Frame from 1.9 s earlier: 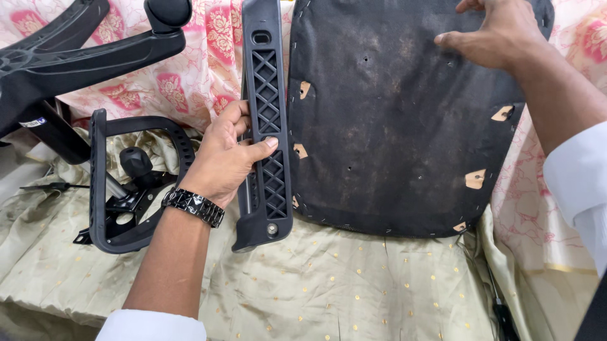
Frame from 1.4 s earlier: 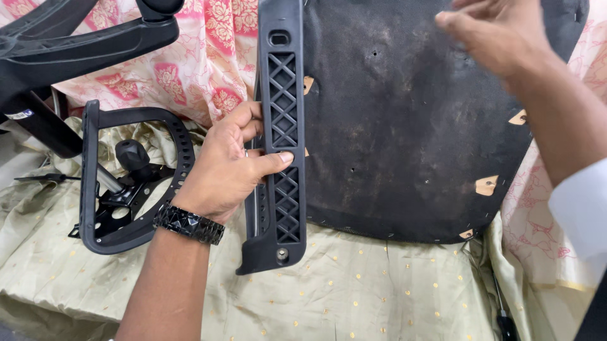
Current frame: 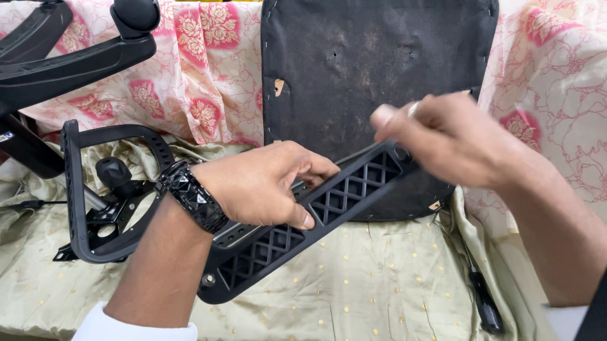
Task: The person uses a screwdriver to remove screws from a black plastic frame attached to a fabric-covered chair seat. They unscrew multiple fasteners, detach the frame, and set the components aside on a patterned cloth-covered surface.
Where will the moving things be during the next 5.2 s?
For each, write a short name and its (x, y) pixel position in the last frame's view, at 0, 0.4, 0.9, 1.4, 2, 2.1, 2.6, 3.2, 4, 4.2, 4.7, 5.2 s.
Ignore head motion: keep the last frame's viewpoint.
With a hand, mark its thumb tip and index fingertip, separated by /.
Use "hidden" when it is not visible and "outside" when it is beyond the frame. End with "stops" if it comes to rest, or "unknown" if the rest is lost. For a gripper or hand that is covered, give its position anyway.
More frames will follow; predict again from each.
black plastic loop armrest: (308, 216) (335, 230) (418, 150) (465, 155) (556, 171) (560, 179) (561, 188) (553, 194) (538, 184) (535, 183) (489, 177) (477, 171)
black fabric-covered chair seat: (372, 95) (372, 95) (372, 95) (372, 95) (372, 95) (372, 95) (330, 96) (315, 86) (352, 79) (351, 80) (350, 74) (345, 73)
left hand: (306, 227)/(346, 196) (335, 218)/(355, 189) (311, 113)/(279, 109) (454, 139)/(436, 128) (307, 67)/(285, 65) (283, 75)/(251, 69) (280, 92)/(277, 86) (287, 61)/(269, 45) (299, 68)/(276, 58) (300, 70)/(277, 56) (296, 67)/(278, 47) (288, 57)/(276, 55)
right hand: (383, 129)/(392, 145) (367, 250)/(393, 209) (423, 177)/(442, 192) (439, 184)/(439, 187) (523, 172)/(533, 178) (533, 172)/(540, 180) (542, 163)/(554, 174) (523, 154)/(540, 176) (503, 162)/(525, 170) (497, 162)/(526, 168) (467, 173)/(490, 149) (452, 153)/(461, 158)

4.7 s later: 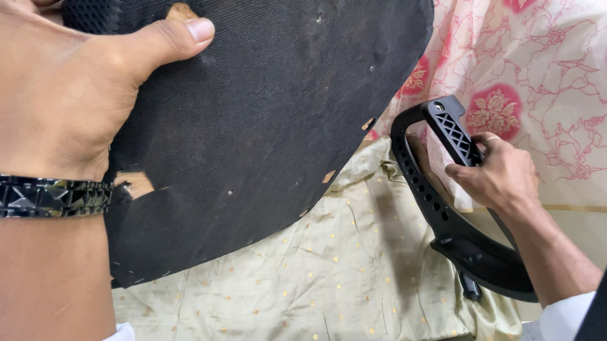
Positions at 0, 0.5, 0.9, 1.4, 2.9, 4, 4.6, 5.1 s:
black plastic loop armrest: (484, 180) (479, 185) (414, 219) (369, 231) (345, 280) stops
black fabric-covered chair seat: (251, 99) (233, 96) (221, 100) (211, 100) (327, 88) hidden (101, 201) (74, 221)
left hand: (186, 46)/(140, 6) (165, 26)/(143, 23) (153, 22)/(146, 27) (157, 20)/(143, 17) outside outside/(75, 191) (115, 288)/(181, 261) outside
right hand: (453, 171)/(478, 137) (440, 154)/(448, 156) (372, 193)/(401, 177) (347, 219)/(367, 202) (336, 194)/(282, 214) outside outside outside

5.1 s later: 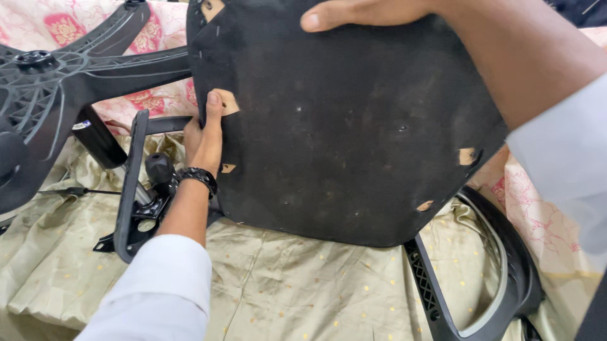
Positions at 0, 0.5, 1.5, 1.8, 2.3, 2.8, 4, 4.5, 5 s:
black plastic loop armrest: (417, 265) (417, 265) (417, 265) (417, 265) (420, 256) (435, 256) (550, 218) (599, 238) (592, 217)
black fabric-covered chair seat: (341, 118) (338, 106) (326, 118) (323, 113) (321, 117) (320, 118) (334, 120) stops
left hand: (214, 96)/(213, 109) (222, 77)/(224, 98) (239, 82)/(228, 113) (239, 118)/(215, 130) (264, 169)/(231, 170) (272, 189)/(229, 168) (277, 190)/(233, 174) stops
right hand: (485, 12)/(499, 38) (474, 93)/(469, 108) (435, 80)/(434, 103) (417, 224)/(431, 218) (405, 251)/(412, 246) (415, 242)/(420, 238) (526, 195)/(538, 202) (561, 205)/(570, 214) (576, 220)/(596, 204)

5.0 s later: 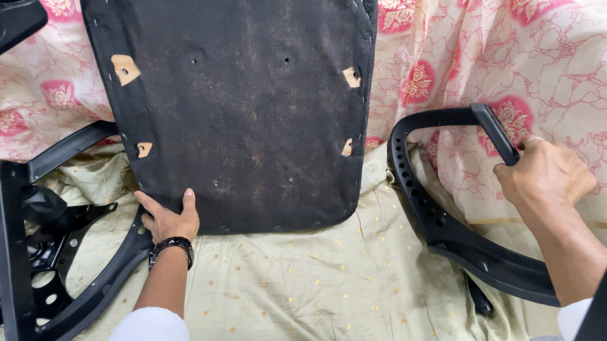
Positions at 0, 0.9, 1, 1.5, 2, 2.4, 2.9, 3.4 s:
black plastic loop armrest: (517, 166) (516, 153) (511, 179) stops
black fabric-covered chair seat: (242, 99) (247, 100) (243, 99) (238, 96) (249, 97) (270, 97) (272, 98) (267, 95)
left hand: (191, 195)/(133, 193) (195, 193)/(137, 197) (191, 188)/(134, 199) (153, 121)/(123, 129) (138, 105)/(134, 119) (164, 101)/(140, 111) (163, 99)/(155, 123) (143, 104)/(137, 122)
right hand: (503, 171)/(520, 150) (494, 149)/(523, 133) (459, 141)/(476, 130) (333, 121)/(349, 113) (350, 113)/(358, 98) (367, 116)/(376, 101) (366, 117)/(373, 100) (373, 115)/(384, 98)

